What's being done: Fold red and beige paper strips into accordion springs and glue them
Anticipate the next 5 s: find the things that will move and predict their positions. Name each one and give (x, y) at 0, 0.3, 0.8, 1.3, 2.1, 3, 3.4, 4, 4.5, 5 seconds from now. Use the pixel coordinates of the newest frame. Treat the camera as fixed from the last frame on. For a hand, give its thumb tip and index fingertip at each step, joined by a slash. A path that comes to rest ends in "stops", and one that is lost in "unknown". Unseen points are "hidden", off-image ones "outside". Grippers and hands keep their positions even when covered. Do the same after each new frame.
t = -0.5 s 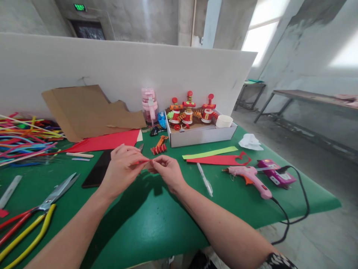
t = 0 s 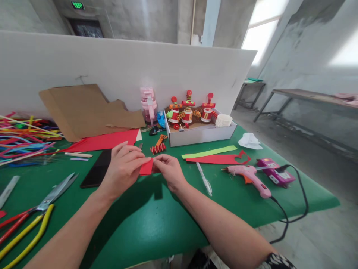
red and beige folded paper strips: (148, 167) (150, 165) (153, 161) (146, 151) (149, 156) (144, 160) (149, 166) (151, 158) (142, 163) (143, 167)
left hand: (144, 160)/(152, 162) (144, 161)/(155, 160) (136, 159)/(149, 152) (153, 157)/(152, 159) (150, 163)/(147, 167) (147, 159)/(143, 163) (145, 159)/(150, 163) (133, 151)/(141, 146) (152, 158)/(152, 160) (154, 165)/(149, 173)
right hand: (150, 158)/(152, 162) (153, 157)/(154, 160) (156, 154)/(158, 154) (150, 158)/(156, 158) (148, 162)/(153, 162) (145, 163)/(146, 164) (150, 160)/(149, 162) (157, 151)/(157, 151) (149, 159)/(150, 157) (147, 161)/(151, 165)

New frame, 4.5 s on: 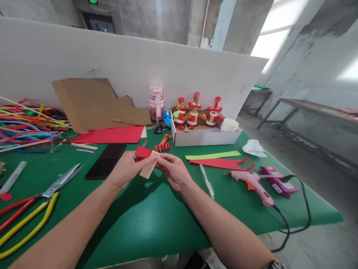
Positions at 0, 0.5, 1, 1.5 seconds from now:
left hand: (158, 157)/(157, 159) (160, 164)/(153, 171) (156, 164)/(146, 171) (156, 163)/(149, 170)
right hand: (156, 157)/(156, 155) (154, 159)/(156, 163) (155, 157)/(157, 159) (157, 156)/(158, 157)

